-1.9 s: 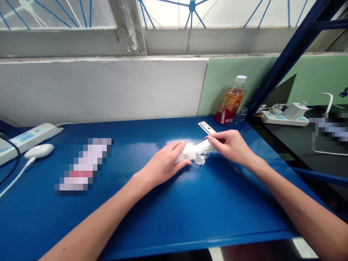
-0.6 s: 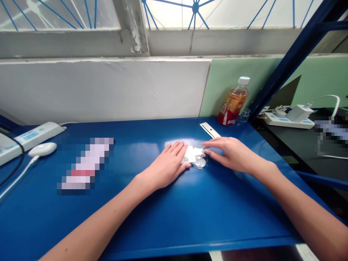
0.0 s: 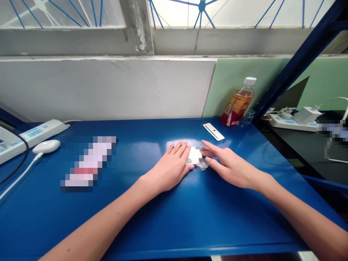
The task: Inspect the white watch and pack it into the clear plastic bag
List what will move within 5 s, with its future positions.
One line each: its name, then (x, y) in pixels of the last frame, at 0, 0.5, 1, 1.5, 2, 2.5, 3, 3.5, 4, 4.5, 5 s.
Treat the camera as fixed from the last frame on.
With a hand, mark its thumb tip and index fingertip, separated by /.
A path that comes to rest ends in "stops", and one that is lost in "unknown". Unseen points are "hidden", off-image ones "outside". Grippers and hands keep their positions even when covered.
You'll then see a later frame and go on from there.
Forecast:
white wristwatch: hidden hidden hidden hidden hidden hidden hidden hidden (207, 149) (199, 156) (196, 162)
clear plastic bag with white card: (194, 157) (195, 156) (194, 157) (193, 157) (193, 158) (193, 158) (192, 157) (201, 157) (203, 155) (199, 165) (197, 166)
right hand: (206, 158)/(197, 143) (203, 150)/(199, 138) (208, 147)/(204, 140) (201, 160)/(193, 154) (200, 179)/(192, 151) (196, 193)/(192, 151) (197, 165)/(193, 153) (209, 151)/(200, 149) (213, 139)/(210, 143) (204, 147)/(200, 145) (205, 183)/(195, 147)

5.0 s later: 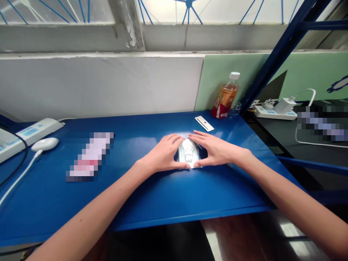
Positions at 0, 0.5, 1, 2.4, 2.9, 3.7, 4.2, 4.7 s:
clear plastic bag with white card: (189, 154) (189, 154) (186, 153) (185, 153) (185, 153) (181, 146) stops
left hand: (191, 169)/(187, 140) (191, 168)/(188, 139) (186, 171)/(182, 137) (182, 171)/(177, 138) (181, 169)/(177, 138) (178, 159)/(175, 138) (177, 162)/(174, 138) (176, 163)/(173, 138)
right hand: (196, 167)/(187, 139) (196, 167)/(186, 139) (195, 168)/(189, 136) (195, 167)/(189, 137) (195, 166)/(190, 135) (196, 153)/(190, 134) (196, 159)/(190, 135) (196, 159)/(191, 135)

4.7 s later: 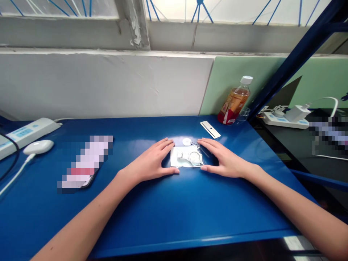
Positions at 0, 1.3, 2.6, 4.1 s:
left hand: (180, 173)/(177, 144) (179, 154)/(183, 148) (179, 163)/(177, 142) (181, 165)/(179, 144)
right hand: (202, 170)/(196, 142) (205, 155)/(196, 151) (195, 160)/(191, 141) (202, 149)/(190, 142)

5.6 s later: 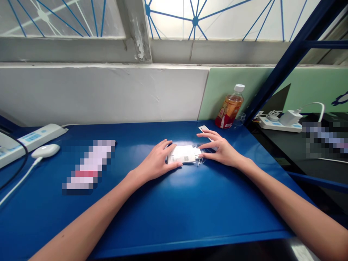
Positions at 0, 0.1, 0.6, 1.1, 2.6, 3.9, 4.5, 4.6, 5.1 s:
white wristwatch: (198, 155) (199, 155) (201, 154) (205, 152) (200, 138) (190, 138) stops
clear plastic bag with white card: (185, 154) (185, 154) (185, 155) (185, 154) (178, 150) stops
left hand: (181, 165)/(177, 146) (181, 165)/(177, 146) (181, 166)/(177, 145) (181, 165)/(177, 148) (206, 150)/(206, 157) (196, 148)/(206, 155) (194, 149)/(206, 159) stops
right hand: (200, 156)/(197, 151) (201, 156)/(199, 151) (201, 161)/(196, 149) (206, 160)/(200, 151) (198, 124)/(194, 129) (193, 124)/(178, 127) (198, 119)/(178, 130) (200, 118)/(179, 130) (200, 118)/(179, 126)

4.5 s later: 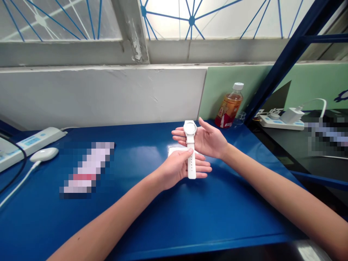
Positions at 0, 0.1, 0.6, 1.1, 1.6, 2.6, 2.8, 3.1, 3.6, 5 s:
white wristwatch: (190, 137) (190, 138) (191, 138) (191, 139) (191, 138) (193, 137) (192, 137) (193, 138) (193, 139) (194, 143)
left hand: (194, 150)/(206, 159) (194, 150)/(206, 160) (195, 149)/(206, 161) (195, 151)/(207, 161) (196, 150)/(206, 160) (199, 152)/(207, 158) (199, 151)/(206, 158) (199, 151)/(205, 157) (200, 153)/(210, 159) (203, 157)/(211, 164)
right hand: (197, 119)/(177, 130) (199, 118)/(177, 131) (199, 117)/(177, 126) (198, 116)/(178, 131) (198, 118)/(177, 129) (191, 123)/(180, 125) (189, 132)/(179, 125) (188, 135)/(179, 127) (191, 131)/(181, 129) (194, 127)/(179, 130)

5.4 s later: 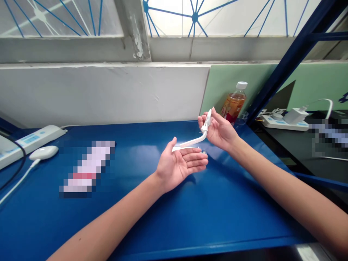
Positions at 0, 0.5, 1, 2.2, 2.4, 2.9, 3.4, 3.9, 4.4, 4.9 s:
white wristwatch: (205, 130) (196, 138) (196, 141) (196, 142) (197, 142) (199, 147) (204, 145) (205, 150) (203, 153) (200, 154)
clear plastic bag with white card: (179, 151) (179, 151) (179, 151) (179, 151) (179, 151) (179, 151) (191, 156) stops
left hand: (177, 138)/(200, 150) (201, 150)/(204, 149) (210, 154)/(210, 160) (205, 155)/(211, 163) (209, 155)/(212, 163) (188, 156)/(192, 146) (191, 166)/(191, 143) (193, 163)/(191, 149) stops
right hand: (210, 107)/(209, 112) (194, 124)/(186, 128) (200, 115)/(181, 128) (204, 112)/(180, 131) (202, 114)/(181, 132) (206, 135)/(196, 135) (214, 142)/(208, 143) (212, 145)/(207, 147) (209, 148)/(204, 143) (205, 157)/(202, 157)

